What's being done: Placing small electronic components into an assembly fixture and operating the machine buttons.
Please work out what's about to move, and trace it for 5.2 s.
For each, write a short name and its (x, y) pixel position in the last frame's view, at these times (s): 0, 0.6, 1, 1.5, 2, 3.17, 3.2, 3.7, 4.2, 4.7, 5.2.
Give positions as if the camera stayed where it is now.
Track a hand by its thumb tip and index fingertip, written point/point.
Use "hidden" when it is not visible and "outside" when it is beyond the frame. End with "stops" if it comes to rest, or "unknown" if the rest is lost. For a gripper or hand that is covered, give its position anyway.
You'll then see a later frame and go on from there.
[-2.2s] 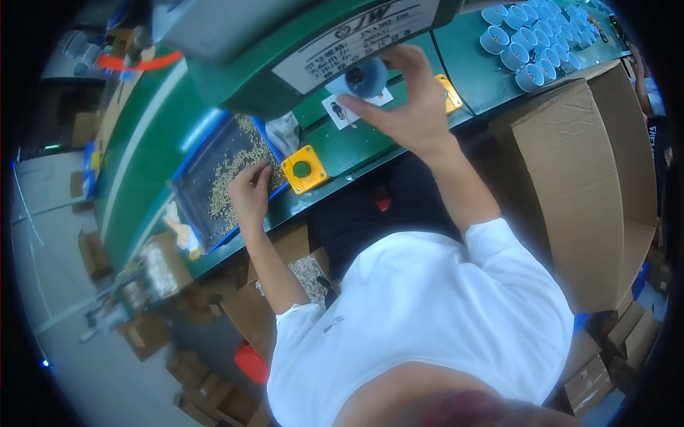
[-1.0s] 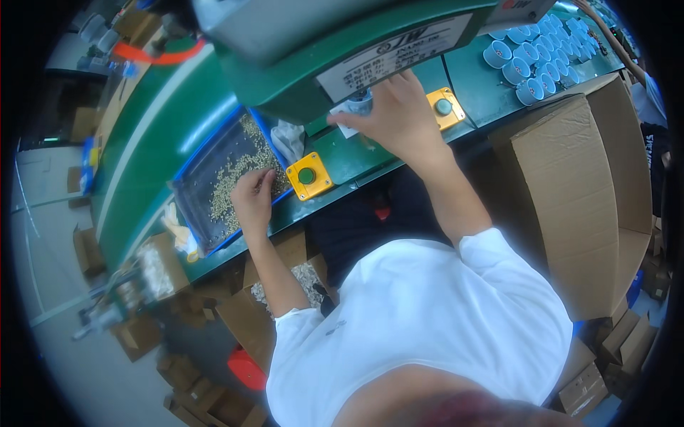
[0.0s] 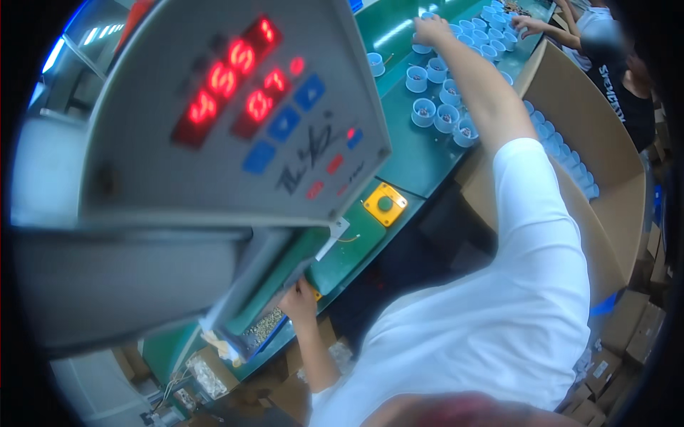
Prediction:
light blue plastic cup housing: (423, 41) (383, 42) (389, 117) (411, 156) (413, 146) (402, 161) stops
left hand: (298, 271)/(297, 270) (297, 270)/(296, 270) (297, 270)/(295, 269) (308, 280)/(303, 280) (307, 216)/(299, 210) (299, 291)/(294, 288) (293, 291)/(288, 288) (270, 303)/(266, 301) (267, 300)/(264, 300) (266, 300)/(263, 301) (264, 296)/(262, 295)
right hand: (418, 37)/(419, 21) (381, 50)/(363, 24) (399, 141)/(379, 100) (396, 173)/(407, 137) (405, 153)/(413, 125) (381, 204)/(381, 196) (380, 209)/(380, 201) (372, 226)/(369, 211) (346, 251)/(338, 209) (313, 243)/(311, 198) (341, 88)/(342, 74)

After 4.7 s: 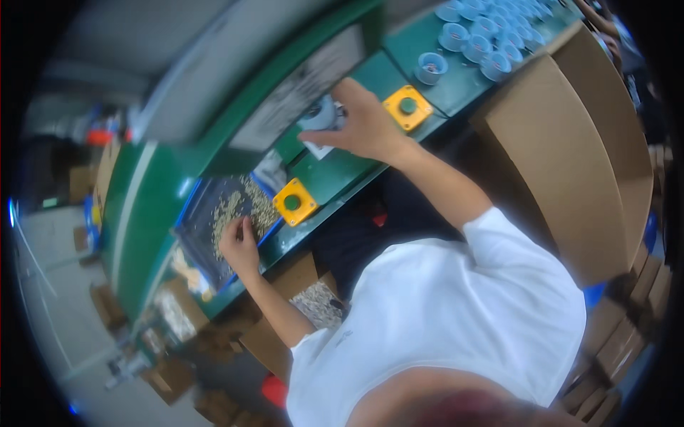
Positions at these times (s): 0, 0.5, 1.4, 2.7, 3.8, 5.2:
light blue plastic cup housing: (430, 68) (430, 68) (324, 118) (321, 125) stops
left hand: (248, 219)/(244, 220) (246, 213)/(243, 213) (247, 219)/(244, 220) (293, 175)/(290, 168) (318, 109)/(305, 104) (260, 205)/(258, 200)
right hand: (319, 138)/(325, 84) (366, 8)/outside (310, 138)/(316, 92) (421, 102)/(411, 96) (423, 100)/(411, 100) (417, 113)/(411, 102)

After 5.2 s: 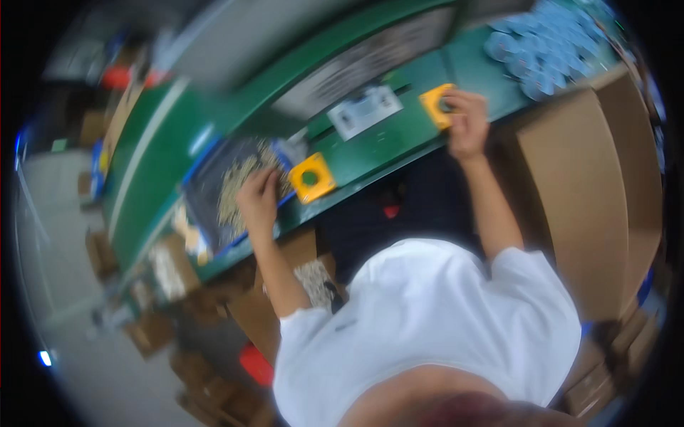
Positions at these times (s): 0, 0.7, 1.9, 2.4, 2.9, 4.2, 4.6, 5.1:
light blue plastic cup housing: (361, 108) (369, 93) hidden hidden hidden hidden hidden hidden
light blue plastic cup housing: hidden hidden (485, 55) (359, 96) (359, 104) (357, 99) stops
left hand: (273, 174)/(271, 169) (264, 172)/(262, 166) (266, 170)/(264, 163) (264, 174)/(260, 170) (262, 176)/(260, 171) (332, 157)/(329, 149) (333, 162)/(330, 153) (329, 108)/(323, 102)
right hand: (452, 111)/(448, 99) (352, 116)/(364, 63) (465, 62)/(490, 38) (340, 112)/(359, 73) (338, 116)/(357, 66) (451, 102)/(451, 91) (450, 104)/(450, 95) (453, 103)/(454, 92)

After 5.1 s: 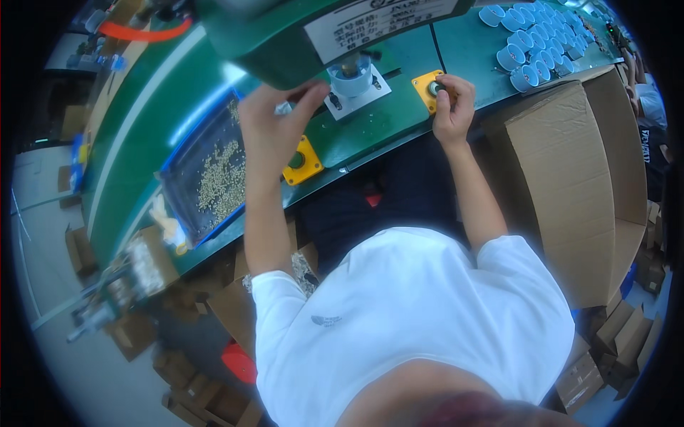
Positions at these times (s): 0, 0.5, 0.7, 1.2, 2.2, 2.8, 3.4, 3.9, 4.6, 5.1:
light blue plastic cup housing: (351, 76) (351, 76) (351, 76) (351, 76) (351, 76) (451, 24) hidden hidden hidden hidden
black cable: (440, 56) (440, 56) (440, 56) (440, 56) (440, 56) (440, 56) (440, 56) (440, 56) (471, 100) (451, 84)
left hand: (318, 87)/(313, 81) (345, 74)/(332, 60) (299, 148)/(289, 141) (255, 146)/(249, 138) (242, 172)/(239, 171) (238, 175)/(236, 174) (237, 173)/(234, 172) (236, 174)/(233, 173) (484, 80)/(481, 73) (442, 38)/(435, 32)
right hand: (441, 90)/(443, 79) (439, 88)/(438, 79) (441, 87)/(438, 80) (431, 102)/(436, 82) (417, 88)/(424, 58) (427, 20)/(430, 3) outside (468, 124)/(469, 116) (465, 111)/(471, 111) (442, 114)/(442, 107)

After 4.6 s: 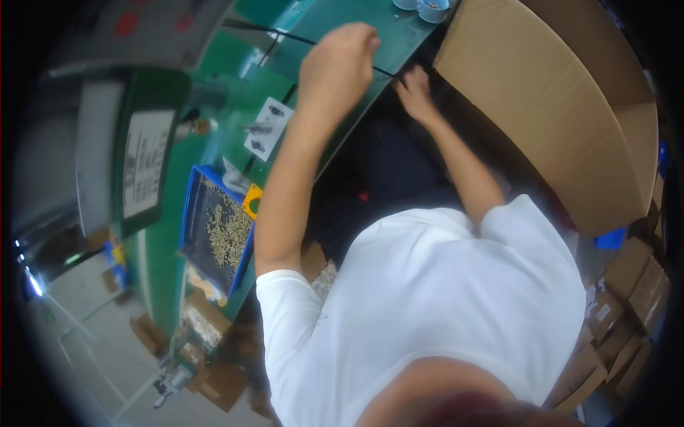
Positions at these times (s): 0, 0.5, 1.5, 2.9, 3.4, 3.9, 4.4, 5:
black cable: (376, 69) (360, 63) (380, 97) (348, 97) (375, 84) (360, 106) (351, 112) (344, 113)
left hand: (373, 44)/(367, 39) (326, 26)/(319, 24) (330, 50)/(324, 52) (259, 224)/(256, 223) (260, 215)/(258, 215) (265, 209)/(263, 210) (263, 210)/(262, 209) (265, 200)/(265, 200)
right hand: (404, 72)/(413, 68) (383, 88)/(380, 81) (379, 105)/(375, 93) (252, 144)/(230, 103) (396, 87)/(394, 80) (360, 129)/(364, 123) (360, 123)/(364, 116) (360, 126)/(355, 114)

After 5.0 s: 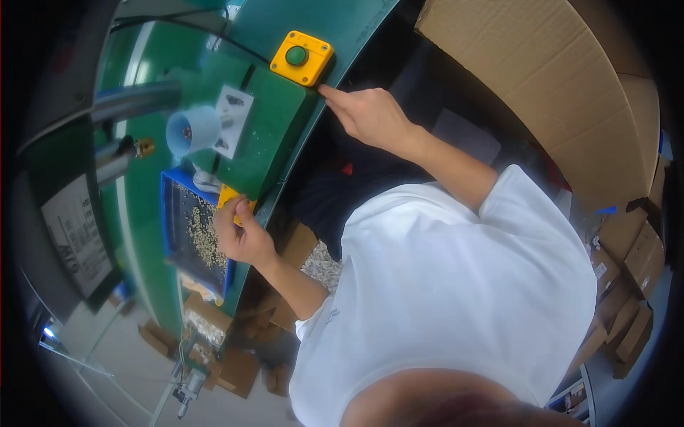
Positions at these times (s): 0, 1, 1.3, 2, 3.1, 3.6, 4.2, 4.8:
black cable: (314, 89) (228, 61) stops
left hand: (239, 199)/(238, 198) (238, 216)/(232, 215) (238, 204)/(234, 205) (233, 186)/(226, 188) (200, 115)/(189, 110) (205, 119)/(197, 107) (229, 191)/(221, 189) (205, 214)/(198, 214)
right hand: (335, 100)/(328, 87) (306, 55)/(305, 47) (304, 57)/(300, 48) (312, 49)/(299, 39) (314, 48)/(299, 40) (311, 54)/(300, 44) (310, 59)/(302, 49) (305, 50)/(302, 47)

